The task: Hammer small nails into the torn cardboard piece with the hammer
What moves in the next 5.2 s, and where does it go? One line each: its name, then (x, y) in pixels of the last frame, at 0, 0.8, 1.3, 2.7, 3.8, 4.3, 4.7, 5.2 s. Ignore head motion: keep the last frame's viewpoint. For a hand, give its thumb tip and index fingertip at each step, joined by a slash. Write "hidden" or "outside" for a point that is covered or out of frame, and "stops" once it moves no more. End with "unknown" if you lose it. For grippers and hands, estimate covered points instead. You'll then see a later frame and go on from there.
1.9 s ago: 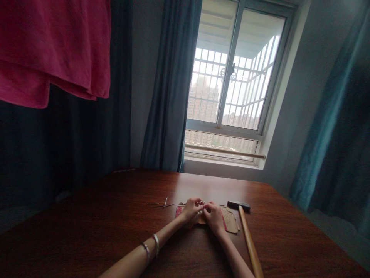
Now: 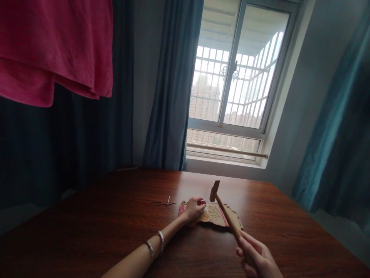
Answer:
wooden-handled hammer: (226, 214) (221, 212) (222, 213) (220, 214) (263, 229) stops
right hand: (240, 236)/(233, 230) (231, 232)/(226, 222) (232, 232)/(226, 223) (231, 233)/(225, 224) (272, 252)/(272, 243) (271, 255)/(268, 245) unknown

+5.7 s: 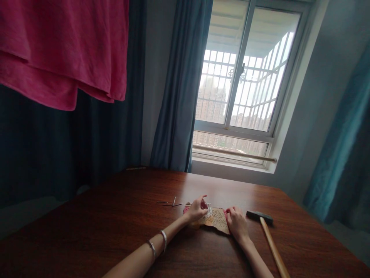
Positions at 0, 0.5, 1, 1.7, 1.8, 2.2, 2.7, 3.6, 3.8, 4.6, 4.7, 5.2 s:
small metal nail: (174, 201) (174, 201) (174, 200) (201, 189) (208, 196) (218, 207) (219, 207) (213, 208) stops
left hand: (206, 211)/(209, 197) (175, 195)/(175, 193) (173, 200)/(173, 198) (201, 190)/(200, 192) (208, 195)/(207, 197) (218, 208)/(217, 210) (217, 204)/(215, 206) (206, 201)/(206, 197) (206, 201)/(206, 197) (212, 208)/(211, 204) stops
right hand: (230, 212)/(227, 214) (229, 213)/(227, 214) (230, 213)/(227, 214) (225, 210)/(221, 208) (223, 209)/(219, 207) (220, 209)/(216, 207) (219, 210)/(217, 207) (214, 206)/(211, 207) stops

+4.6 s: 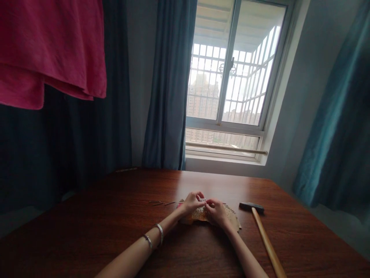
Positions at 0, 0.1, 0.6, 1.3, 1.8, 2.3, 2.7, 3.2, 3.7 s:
wooden-handled hammer: (261, 229) (261, 229) (261, 229) (261, 229) (261, 228) (261, 228) (260, 228) (235, 218) (221, 215)

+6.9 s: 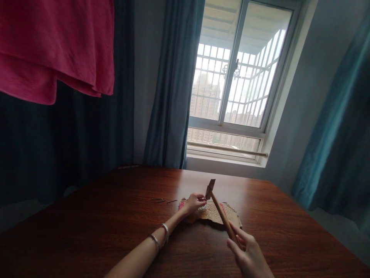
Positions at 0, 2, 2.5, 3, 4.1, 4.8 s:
wooden-handled hammer: (223, 215) hidden (264, 231) stops
small metal nail: (161, 199) (161, 199) (161, 199) hidden (168, 192) (209, 196)
left hand: (207, 202)/(207, 202) (205, 206)/(207, 204) (209, 205)/(207, 195) (189, 179)/(188, 184) (167, 192)/(168, 192) (208, 203)/(209, 204)

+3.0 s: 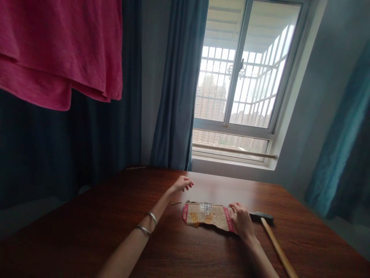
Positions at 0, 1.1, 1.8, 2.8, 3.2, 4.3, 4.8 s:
small metal nail: hidden (173, 194) (214, 199) (216, 204) (213, 206) stops
left hand: (193, 181)/(193, 186) (172, 193)/(173, 193) (212, 207)/(214, 207) (203, 205)/(206, 193) (208, 205)/(208, 195) (212, 205)/(213, 205) (212, 205)/(213, 205)
right hand: (233, 209)/(228, 206) (231, 210)/(226, 210) (219, 204)/(216, 206) (217, 203)/(213, 203) (215, 206)/(211, 205) (224, 211)/(220, 208) unknown

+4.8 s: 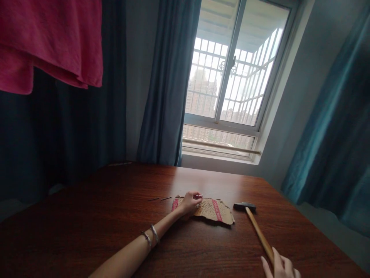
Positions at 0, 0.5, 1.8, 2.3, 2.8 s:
wooden-handled hammer: (257, 228) hidden (218, 210) stops

